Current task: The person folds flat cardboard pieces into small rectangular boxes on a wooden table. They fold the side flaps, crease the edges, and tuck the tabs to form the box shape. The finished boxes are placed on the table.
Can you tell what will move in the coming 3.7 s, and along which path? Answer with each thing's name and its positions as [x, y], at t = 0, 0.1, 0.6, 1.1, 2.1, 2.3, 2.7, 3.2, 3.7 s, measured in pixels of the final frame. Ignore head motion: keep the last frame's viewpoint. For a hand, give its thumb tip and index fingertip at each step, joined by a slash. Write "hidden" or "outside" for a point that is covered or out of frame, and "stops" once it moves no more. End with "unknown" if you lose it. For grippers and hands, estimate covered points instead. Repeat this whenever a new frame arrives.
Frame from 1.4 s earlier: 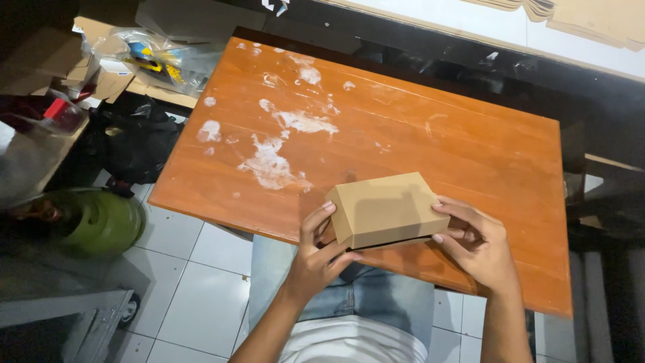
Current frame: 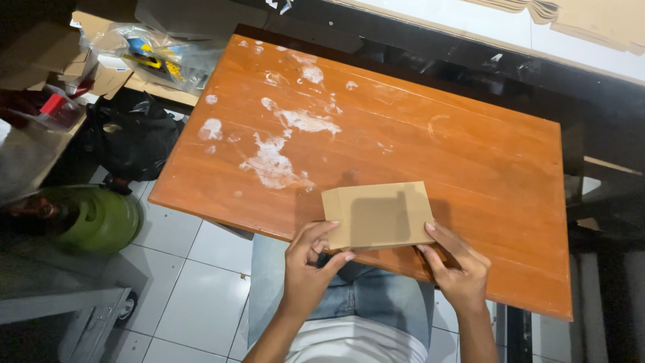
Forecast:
small brown cardboard box: [378, 216] [377, 216] [371, 218] [372, 212] [392, 200] [388, 197] [389, 197] [389, 195] [409, 168]
left hand: [351, 254]/[338, 228] [350, 254]/[329, 226] [339, 255]/[326, 246] [334, 246]/[327, 223] [354, 231]/[352, 210] [352, 224]/[348, 213] [348, 236]/[341, 198] [365, 239]/[373, 181] [336, 189]/[344, 161]
right hand: [423, 245]/[430, 228] [423, 245]/[429, 227] [418, 246]/[423, 230] [414, 249]/[421, 230] [424, 242]/[425, 169] [426, 233]/[414, 178] [428, 244]/[423, 162] [416, 237]/[411, 181] [446, 194]/[450, 147]

